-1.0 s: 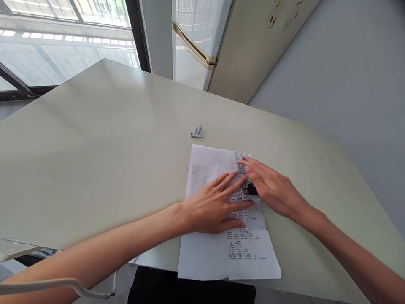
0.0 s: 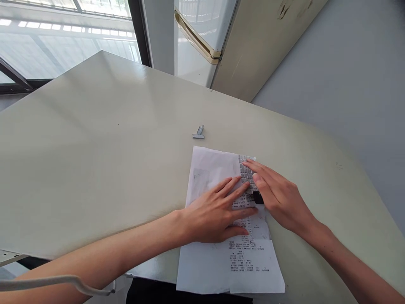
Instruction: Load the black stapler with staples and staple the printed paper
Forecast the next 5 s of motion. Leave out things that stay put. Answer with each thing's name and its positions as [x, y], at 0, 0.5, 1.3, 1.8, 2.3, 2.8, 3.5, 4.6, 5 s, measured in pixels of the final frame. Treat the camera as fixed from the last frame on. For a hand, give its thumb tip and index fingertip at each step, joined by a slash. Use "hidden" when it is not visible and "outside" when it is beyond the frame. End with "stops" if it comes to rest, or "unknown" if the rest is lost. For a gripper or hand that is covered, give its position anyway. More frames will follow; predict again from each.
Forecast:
black stapler: [259, 198] [270, 194] [269, 191] [270, 192] [269, 204] [270, 204] [277, 199] [303, 208] [291, 205]
printed paper sheets: [227, 219] [227, 219] [227, 219] [227, 219] [224, 218] [224, 218] [230, 223] [218, 211] [217, 209]
left hand: [248, 234]/[257, 211] [247, 230]/[257, 209] [246, 228]/[257, 208] [245, 219]/[250, 205] [248, 206]/[245, 198] [249, 206]/[243, 205] [251, 206]/[245, 204] [262, 214]/[262, 190] [260, 205]/[259, 194]
right hand: [256, 175]/[241, 164] [290, 184]/[271, 177] [294, 184]/[272, 183] [291, 173]/[273, 172] [264, 208]/[261, 198] [264, 208]/[260, 198] [266, 204]/[263, 193] [299, 212]/[289, 197] [320, 194]/[299, 188]

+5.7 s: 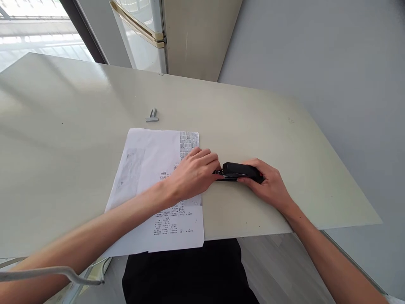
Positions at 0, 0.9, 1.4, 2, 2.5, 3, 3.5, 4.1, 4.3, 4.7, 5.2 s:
black stapler: [240, 172] [242, 170] [241, 170] [241, 171] [239, 170] [237, 169] [239, 170] [234, 171] [235, 170] [235, 171] [252, 173]
left hand: [222, 172]/[216, 175] [228, 178]/[220, 176] [224, 176]/[220, 175] [226, 177]/[220, 176] [227, 178]/[221, 178] [227, 177]/[220, 177] [226, 176]/[220, 176] [227, 175]/[221, 176] [228, 175]/[220, 177] [227, 175]/[220, 177] [217, 146]/[221, 154]
right hand: [238, 178]/[239, 171] [239, 175]/[240, 165] [238, 175]/[240, 166] [245, 181]/[245, 170] [234, 181]/[226, 172] [234, 180]/[224, 171] [237, 181]/[230, 170] [231, 166]/[221, 156] [233, 165]/[224, 154] [234, 166]/[226, 154] [250, 160]/[246, 144]

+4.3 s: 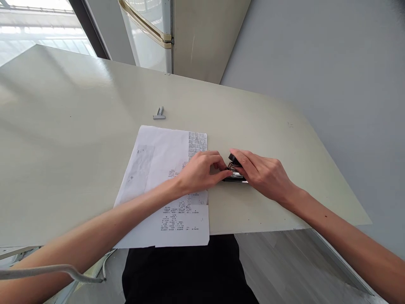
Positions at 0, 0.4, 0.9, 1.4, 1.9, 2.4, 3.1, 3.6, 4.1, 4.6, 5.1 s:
black stapler: [239, 169] [239, 169] [256, 171] [252, 167] [244, 177] [237, 168] [246, 174] [252, 178] [243, 184] [242, 170] [233, 169]
left hand: [232, 174]/[225, 175] [232, 173]/[225, 175] [224, 145]/[226, 153] [208, 139]/[223, 150] [212, 141]/[223, 152] [213, 142]/[227, 155] [215, 141]/[231, 158] [209, 139]/[224, 150] [210, 141]/[226, 154] [222, 160]/[225, 157] [218, 169]/[226, 160]
right hand: [237, 164]/[229, 153] [239, 165]/[231, 153] [255, 159]/[251, 144] [232, 156]/[226, 163] [234, 153]/[225, 156] [238, 158]/[230, 139] [258, 180]/[250, 164] [255, 155]/[243, 151] [228, 161]/[215, 166] [242, 167]/[235, 156] [234, 150]/[227, 146]

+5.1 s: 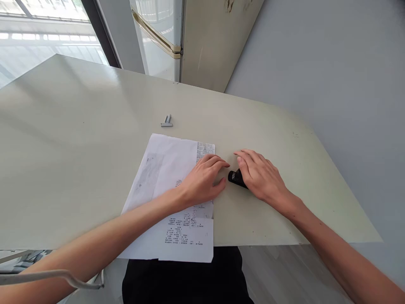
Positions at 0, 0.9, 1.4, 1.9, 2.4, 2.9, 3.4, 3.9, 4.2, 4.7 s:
black stapler: [239, 178] [253, 180] [276, 173] [265, 176] [256, 176] [246, 180] stops
left hand: [224, 178]/[232, 169] [228, 185]/[235, 177] [228, 187]/[233, 173] [235, 187]/[235, 174] [236, 181]/[237, 173] [230, 192]/[235, 172] [230, 190]/[231, 175] [233, 184]/[228, 180] [232, 182]/[227, 182] [231, 182]/[225, 184]
right hand: [241, 159]/[233, 155] [267, 175]/[257, 173] [284, 176]/[284, 164] [273, 173]/[272, 163] [265, 181]/[266, 171] [265, 154]/[250, 159] [262, 156]/[252, 159] [267, 156]/[256, 159] [240, 186]/[241, 178] [241, 184]/[241, 179]

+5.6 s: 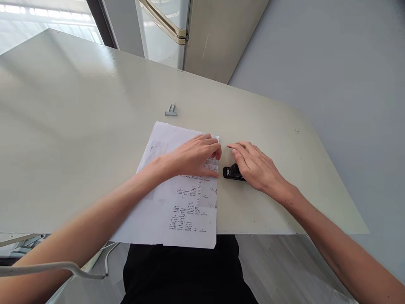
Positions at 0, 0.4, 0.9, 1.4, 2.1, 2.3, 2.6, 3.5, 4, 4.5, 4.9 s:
black stapler: [237, 172] [237, 172] [240, 174] [241, 175] [244, 173] [244, 174] [244, 173] [234, 173] [236, 172] [236, 173] [258, 174]
printed paper sheets: [177, 185] [177, 185] [186, 190] [182, 197] [193, 197] [198, 199] [201, 201] [202, 186] stops
left hand: [218, 174]/[216, 162] [214, 157]/[210, 151] [211, 157]/[208, 140] [212, 142]/[203, 136] [220, 138]/[211, 144] [221, 138]/[215, 137] [212, 202]/[223, 188] [223, 201]/[235, 184] [223, 199]/[236, 184] [223, 198]/[237, 185] [218, 194]/[234, 183]
right hand: [235, 151]/[225, 149] [235, 150]/[225, 150] [241, 153]/[227, 155] [242, 154]/[229, 155] [242, 153]/[229, 153] [243, 152]/[231, 152] [241, 146]/[228, 153] [227, 158]/[221, 149] [229, 156]/[221, 146] [227, 157]/[220, 149] [252, 177]/[250, 169]

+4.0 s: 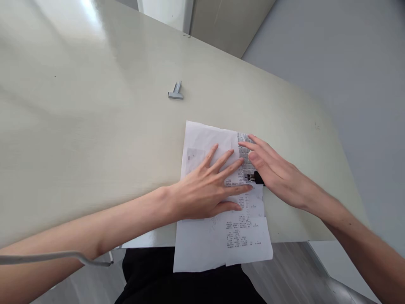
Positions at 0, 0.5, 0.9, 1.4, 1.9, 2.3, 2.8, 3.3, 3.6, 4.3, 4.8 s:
black stapler: [258, 177] [258, 178] [284, 181] outside outside outside outside [386, 253] [328, 218] [290, 191] [291, 190]
printed paper sheets: [222, 197] [222, 197] [222, 197] [222, 197] [222, 197] [222, 197] [222, 197] [222, 197] [193, 179] [209, 190] [211, 194]
left hand: [239, 208]/[254, 190] [239, 205]/[255, 192] [233, 201]/[252, 189] [264, 195]/[259, 179] outside/[401, 288] outside/[394, 293] outside/[363, 278] [275, 179]/[262, 166] [222, 127]/[214, 111] [239, 122]/[225, 127] [241, 130]/[233, 124]
right hand: [252, 158]/[239, 142] [250, 159]/[237, 146] [277, 185]/[271, 173] outside/[382, 208] outside outside outside [376, 257]/[361, 226] [325, 224]/[318, 205] [286, 197]/[276, 184] [285, 196]/[273, 179]

